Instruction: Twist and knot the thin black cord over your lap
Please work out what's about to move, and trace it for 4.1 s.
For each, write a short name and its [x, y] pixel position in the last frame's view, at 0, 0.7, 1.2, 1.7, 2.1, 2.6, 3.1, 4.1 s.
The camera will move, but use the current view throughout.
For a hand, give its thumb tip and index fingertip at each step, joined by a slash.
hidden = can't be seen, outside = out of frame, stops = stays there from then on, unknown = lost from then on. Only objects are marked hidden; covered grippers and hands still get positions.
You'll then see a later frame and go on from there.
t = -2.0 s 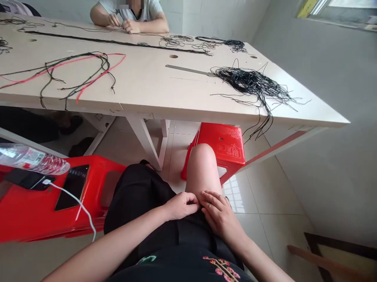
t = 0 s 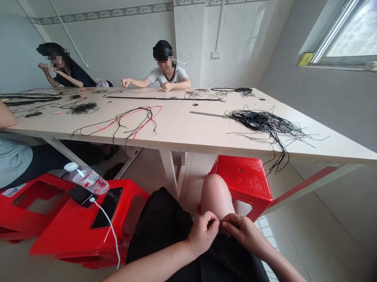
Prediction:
thin black cord: [220, 222] [223, 225] [226, 227] [227, 221] [226, 220] [227, 220] [228, 226] [230, 209]
left hand: [218, 220]/[218, 226] [219, 225]/[217, 228] [221, 225]/[218, 229] [223, 219]/[220, 224] [222, 218]/[219, 223] [222, 216]/[219, 222] [222, 219]/[220, 225] [217, 206]/[215, 211]
right hand: [222, 222]/[222, 229] [227, 221]/[227, 229] [231, 221]/[231, 228] [232, 215]/[235, 195] [230, 213]/[232, 196] [234, 218]/[233, 201] [236, 231]/[237, 228] [245, 209]/[246, 213]

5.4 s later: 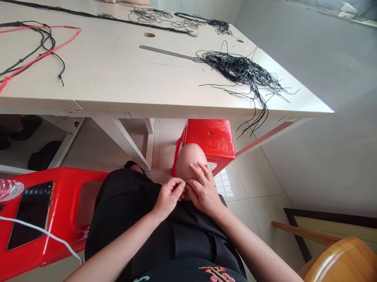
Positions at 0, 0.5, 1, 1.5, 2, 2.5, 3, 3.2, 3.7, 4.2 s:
thin black cord: [186, 185] [189, 184] [203, 182] [193, 187] [192, 177] [189, 183] [197, 190] [201, 197] [196, 206] [194, 206]
left hand: [187, 184]/[186, 187] [190, 185]/[190, 188] [191, 185]/[190, 189] [191, 187]/[189, 191] [189, 177]/[188, 181] [189, 185]/[188, 189] [196, 193]/[195, 196] [199, 198]/[196, 202] [193, 205]/[193, 210] [184, 209]/[185, 212]
right hand: [190, 186]/[186, 182] [194, 188]/[190, 184] [219, 176]/[215, 172] [193, 178]/[203, 159] [192, 164]/[199, 147] [189, 180]/[202, 159] [202, 193]/[198, 186] [206, 186]/[206, 174] [199, 190]/[199, 177] [191, 176]/[190, 165]

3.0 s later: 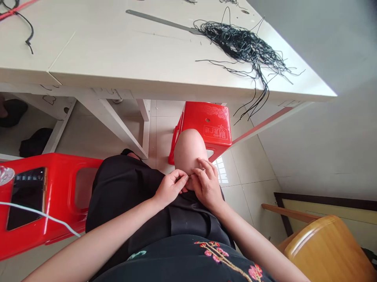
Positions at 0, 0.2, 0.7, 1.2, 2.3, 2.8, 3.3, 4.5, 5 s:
thin black cord: [190, 175] [194, 181] [188, 190] [187, 190] [176, 185] [174, 184] [175, 185] [198, 171] [192, 179]
left hand: [189, 178]/[188, 181] [191, 182]/[189, 187] [185, 189]/[186, 194] [177, 193]/[178, 196] [174, 184]/[173, 189] [175, 186]/[172, 190] [175, 186]/[173, 191] [186, 175]/[185, 179] [187, 179]/[186, 184]
right hand: [195, 177]/[191, 171] [199, 171]/[199, 160] [192, 175]/[192, 162] [184, 161]/[184, 152] [179, 186]/[176, 189] [179, 183]/[177, 186] [180, 185]/[176, 188] [217, 166]/[213, 164] [202, 190]/[195, 177]

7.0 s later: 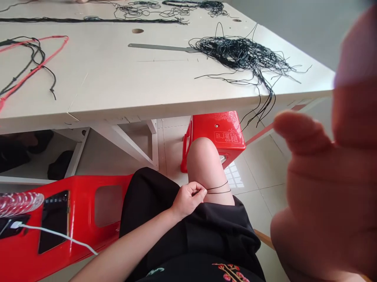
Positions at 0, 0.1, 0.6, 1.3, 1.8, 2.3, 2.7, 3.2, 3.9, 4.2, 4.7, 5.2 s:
thin black cord: [219, 189] [218, 189] [217, 189] [215, 189] [209, 187] [214, 186] [202, 184] [199, 178] [192, 172] [189, 173] hidden hidden
left hand: [205, 192]/[205, 197] [205, 192]/[205, 196] [205, 192]/[204, 197] [206, 191]/[205, 194] [204, 188]/[204, 191] [201, 188]/[200, 192] [201, 187]/[200, 189] [196, 179]/[195, 182] [190, 172]/[189, 177] [187, 171]/[186, 177] [180, 169]/[180, 174] [181, 171]/[181, 174]

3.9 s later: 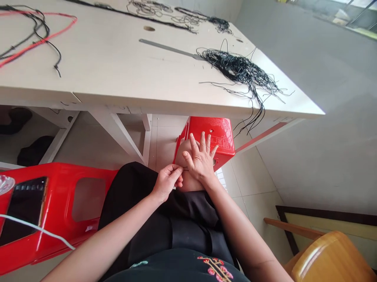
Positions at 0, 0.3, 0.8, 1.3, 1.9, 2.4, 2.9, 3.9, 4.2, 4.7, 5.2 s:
thin black cord: [186, 168] [182, 169] hidden hidden hidden hidden [183, 160] [182, 159] [184, 156] [186, 155] [190, 157]
left hand: [183, 168]/[182, 173] [181, 167]/[179, 172] [175, 164]/[174, 169] [176, 166]/[175, 170] [179, 164]/[177, 168] [180, 159]/[179, 163] [181, 157]/[180, 162] [180, 156]/[179, 160] [183, 154]/[181, 158] [185, 151]/[183, 156] [186, 150]/[183, 155]

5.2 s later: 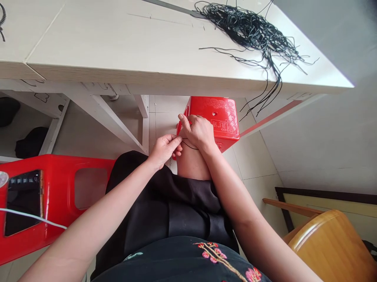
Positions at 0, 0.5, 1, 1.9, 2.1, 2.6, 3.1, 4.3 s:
thin black cord: [188, 145] [190, 146] [198, 171] [200, 176] [192, 176] hidden hidden [192, 173]
left hand: [184, 137]/[181, 143] [185, 140]/[182, 145] [193, 170]/[190, 175] [193, 176]/[191, 180] [192, 177]/[191, 180] [189, 178]/[187, 181] [192, 178]/[190, 180] [190, 173]/[189, 176]
right hand: [180, 115]/[188, 127] [185, 123]/[184, 128] [206, 169]/[207, 170] [209, 161]/[214, 143] [191, 170]/[204, 148] [187, 176]/[191, 156] [191, 176]/[194, 157] [197, 176]/[193, 176]

